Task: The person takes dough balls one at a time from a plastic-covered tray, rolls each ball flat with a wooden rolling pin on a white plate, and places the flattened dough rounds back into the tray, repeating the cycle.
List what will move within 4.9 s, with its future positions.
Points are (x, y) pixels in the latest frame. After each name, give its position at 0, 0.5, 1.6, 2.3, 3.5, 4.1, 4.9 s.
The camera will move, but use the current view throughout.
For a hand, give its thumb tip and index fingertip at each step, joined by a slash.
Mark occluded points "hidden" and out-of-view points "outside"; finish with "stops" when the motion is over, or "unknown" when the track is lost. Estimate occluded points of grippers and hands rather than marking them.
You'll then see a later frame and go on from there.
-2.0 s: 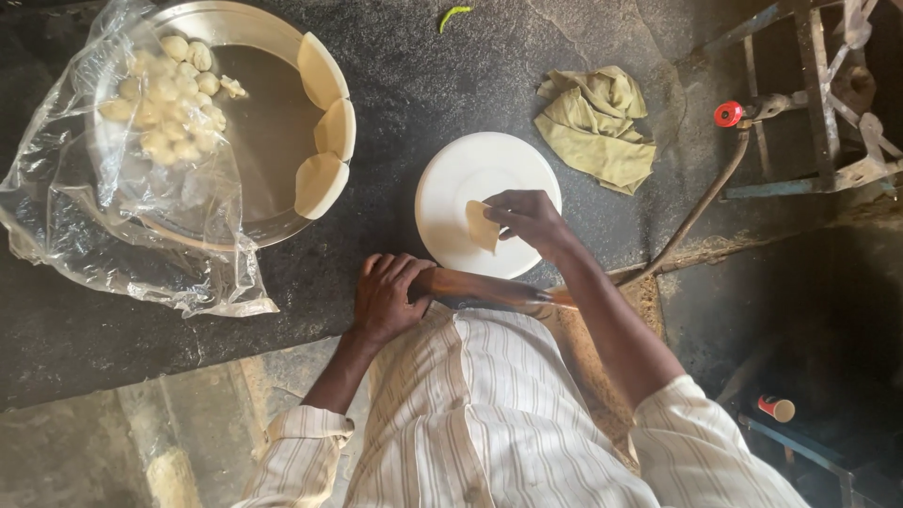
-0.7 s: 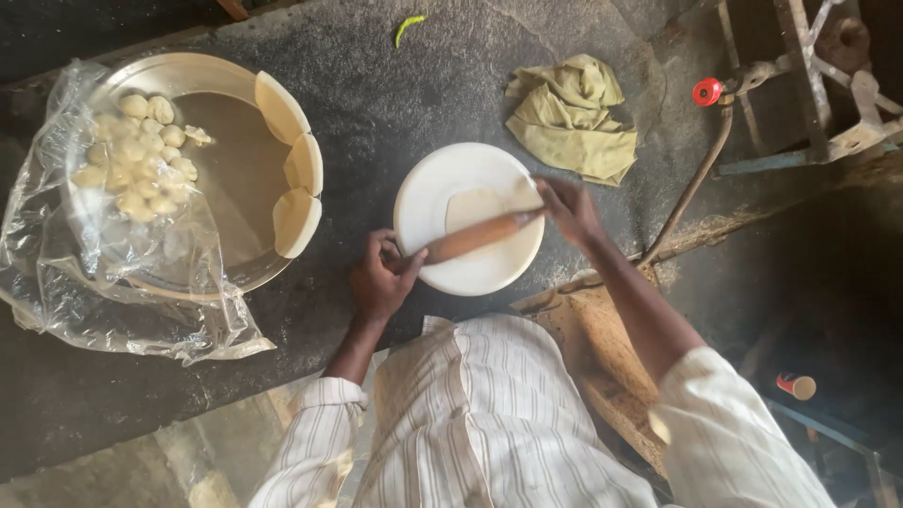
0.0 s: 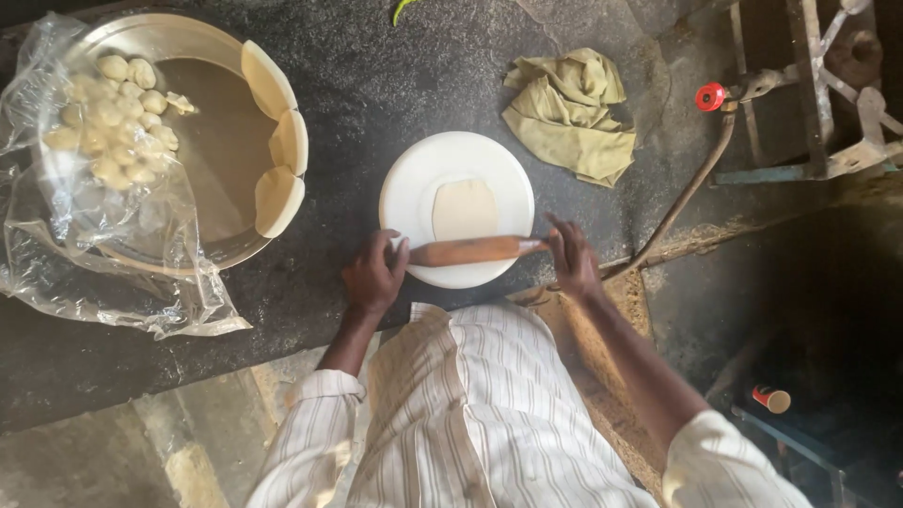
wooden rolling pin: (466, 251) (461, 238) (451, 304) (442, 214) (454, 237) (454, 206) (460, 211)
left hand: (403, 236)/(394, 231) (413, 213)/(403, 199) (417, 313)/(396, 276) (384, 205)/(368, 206) (366, 220)/(371, 211) (397, 130)/(386, 116) (403, 132)/(401, 130)
right hand: (551, 225)/(545, 208) (538, 229)/(544, 203) (471, 202)/(471, 192) (519, 196)/(516, 173) (542, 206)/(538, 192) (551, 189)/(549, 175) (552, 212)/(551, 196)

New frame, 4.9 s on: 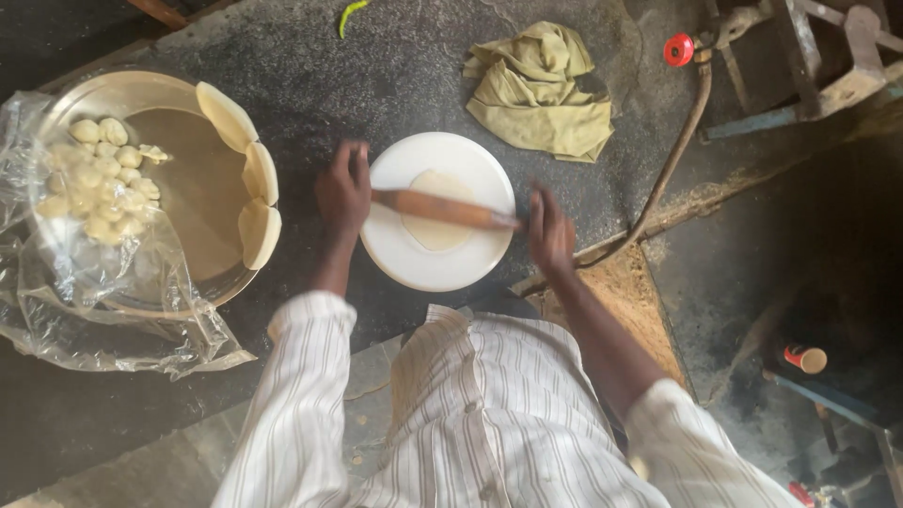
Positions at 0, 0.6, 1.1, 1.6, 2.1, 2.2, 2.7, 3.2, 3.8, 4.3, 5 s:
wooden rolling pin: (440, 210) (415, 200) (459, 218) (420, 206) (449, 269) (417, 286) (211, 230) (53, 247) (71, 252) (93, 248) (27, 254)
flat dough round: (439, 212) (439, 212) (439, 212) (439, 212) (432, 205) (435, 200) (422, 211) (235, 221) (245, 219) stops
clear plastic sheet: (92, 261) (92, 261) (92, 261) (92, 261) (92, 261) (92, 261) (92, 261) (79, 280) (87, 264) (96, 260) (53, 280)
small ragged dough scrap: (154, 154) (154, 154) (154, 154) (154, 154) (154, 154) (154, 154) (154, 154) (154, 154) (176, 137) (173, 161) (170, 198)
left hand: (366, 142)/(365, 140) (389, 259)/(376, 249) (432, 271)/(413, 266) (366, 255)/(357, 244) (419, 302)/(398, 281) (384, 330)/(356, 316) (223, 294)/(160, 282) (114, 293)/(120, 296) (124, 309)/(132, 312) (127, 301)/(122, 296) (71, 309)/(45, 287)
right hand: (535, 195)/(535, 179) (422, 108)/(414, 99) (499, 131)/(488, 115) (457, 125)/(442, 104) (459, 180)/(462, 171) (463, 176)/(467, 168) (430, 198)/(437, 181) (255, 225)/(245, 201) (171, 133)/(158, 130) (162, 198)/(139, 178) (167, 177)/(156, 164)

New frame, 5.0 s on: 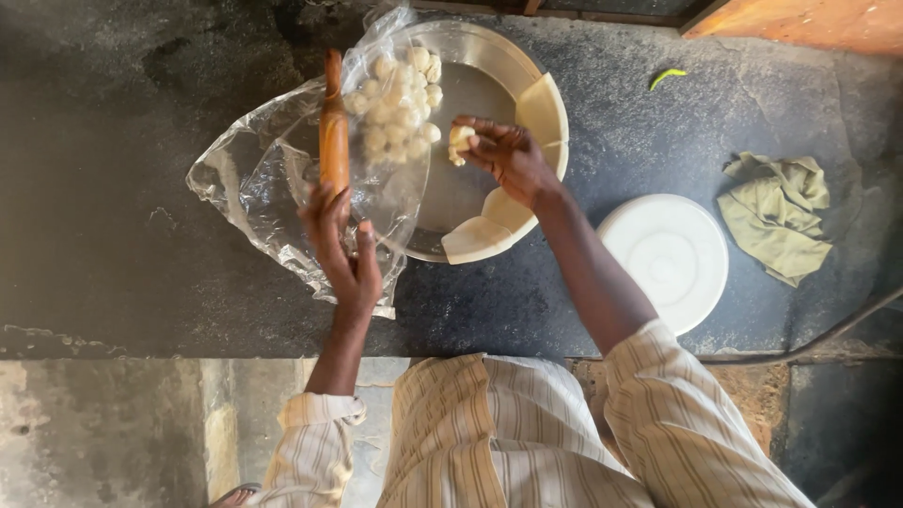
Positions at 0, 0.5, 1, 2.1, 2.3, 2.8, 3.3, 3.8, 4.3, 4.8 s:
wooden rolling pin: (334, 148) (340, 169) stops
dough piece: (461, 138) (494, 182) (534, 236) (623, 263) (612, 265) (610, 264) (592, 269) (581, 266) (601, 271) (609, 266)
left hand: (361, 218)/(339, 185) (435, 143)/(475, 122) (513, 148)/(576, 142) (598, 182)/(637, 171) (578, 175)/(617, 164) (616, 206)/(633, 184) (586, 181)/(622, 192) (585, 180)/(630, 201) (611, 176)/(666, 195) (592, 171)/(635, 180)
right hand: (474, 140)/(461, 122) (476, 218)/(463, 180) (528, 238)/(525, 210) (624, 256)/(611, 232) (620, 268)/(612, 242) (605, 250)/(601, 235) (599, 260)/(596, 247) (594, 271)/(589, 253) (602, 271)/(602, 257) (606, 279)/(610, 261)

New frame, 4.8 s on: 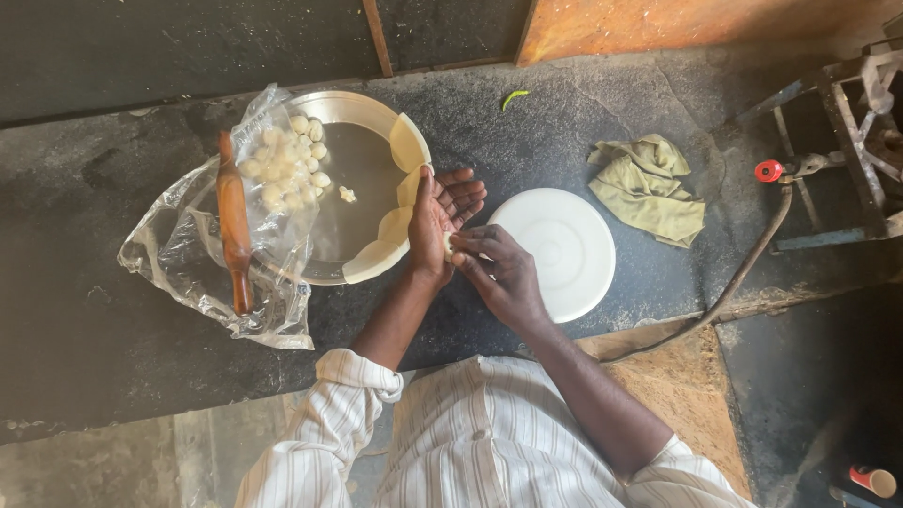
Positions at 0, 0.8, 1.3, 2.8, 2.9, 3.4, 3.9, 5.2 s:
wooden rolling pin: (233, 219) (233, 219) (233, 219) (554, 274) (552, 272) (547, 267) stops
dough piece: (450, 246) (449, 253) (469, 261) (552, 252) stops
left hand: (421, 173)/(469, 175) (419, 184)/(482, 190) (411, 221)/(456, 211) (520, 295)/(521, 262) (518, 299)/(518, 267) (519, 256)/(496, 210) (522, 298)/(512, 273) (514, 276)/(503, 239)
right hand: (458, 260)/(453, 242) (460, 274)/(456, 240) (470, 275)/(471, 251) (605, 252)/(608, 249) (594, 248)/(602, 243) (583, 220)/(594, 185) (571, 250)/(574, 223) (608, 262)/(606, 242)

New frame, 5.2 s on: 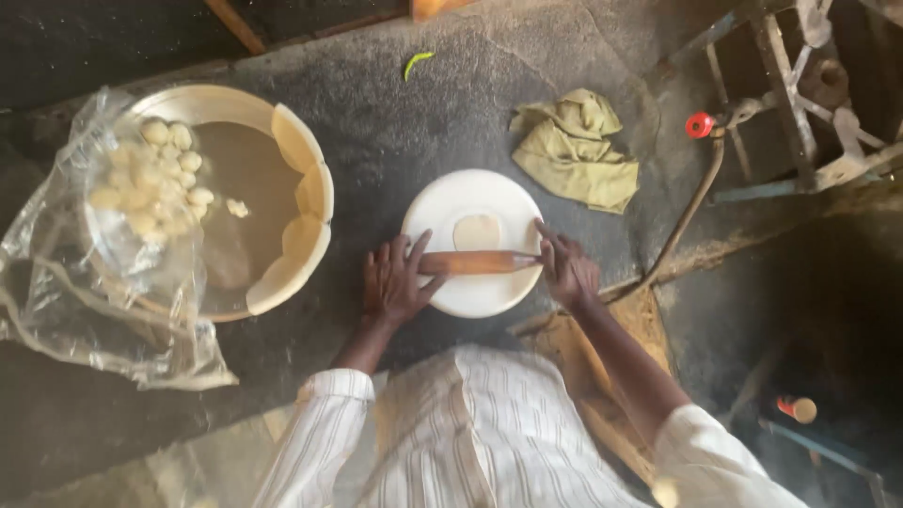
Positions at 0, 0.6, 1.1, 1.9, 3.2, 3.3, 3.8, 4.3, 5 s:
wooden rolling pin: (470, 262) (460, 325) (464, 256) (460, 296) (458, 228) (457, 244) (468, 278) (484, 283) (475, 327)
dough piece: (477, 234) (466, 252) (474, 242) stops
left hand: (441, 265)/(422, 228) (432, 333)/(414, 303) (439, 254)/(411, 235) (437, 306)/(423, 278) (426, 243)/(398, 226) (423, 250)/(398, 232) (438, 302)/(407, 270) (460, 306)/(440, 276) (436, 337)/(427, 304)
right hand: (540, 233)/(538, 211) (481, 241)/(481, 225) (533, 220)/(531, 210) (510, 240)/(513, 219) (532, 191)/(535, 183) (533, 205)/(533, 192) (535, 219)/(532, 202) (546, 241)/(549, 211) (478, 227)/(483, 206)

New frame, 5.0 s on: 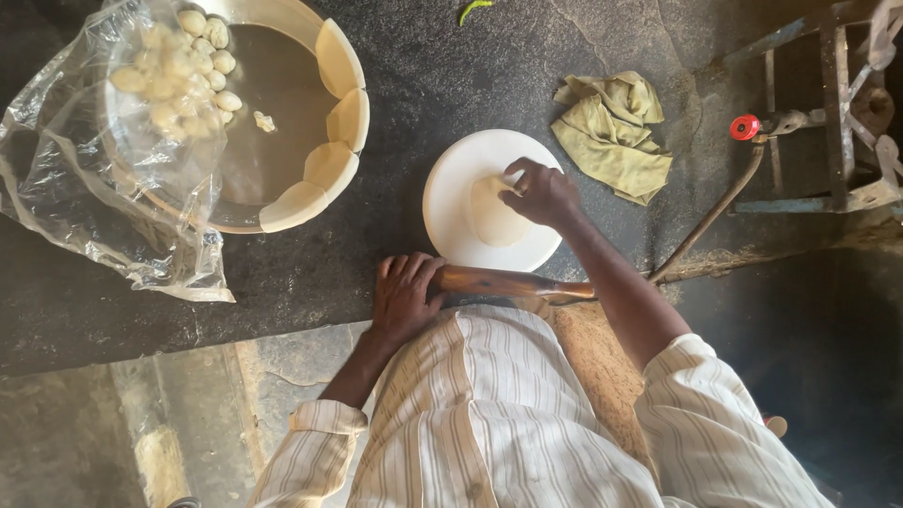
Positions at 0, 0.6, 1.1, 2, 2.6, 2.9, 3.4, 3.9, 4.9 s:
wooden rolling pin: (497, 284) (478, 258) (481, 234) (493, 214) (494, 272) (489, 282) (499, 297) (482, 210) (498, 231)
dough piece: (497, 210) (503, 207) (503, 207) (503, 207) (500, 212) (498, 211) (495, 228) (502, 207) (502, 207)
left hand: (444, 295)/(443, 260) (435, 269)/(431, 234) (441, 210)/(420, 194) (451, 213)/(428, 195) (459, 283)/(453, 251) (443, 297)/(435, 263) (450, 300)/(446, 265) (456, 220)/(429, 192) (476, 265)/(448, 242)
right hand: (505, 195)/(513, 176) (548, 233)/(549, 222) (559, 214)/(558, 193) (572, 200)/(569, 185) (513, 179)/(517, 175) (513, 183)/(518, 174) (512, 207)/(513, 201) (553, 178)/(552, 169) (560, 167)/(547, 151)

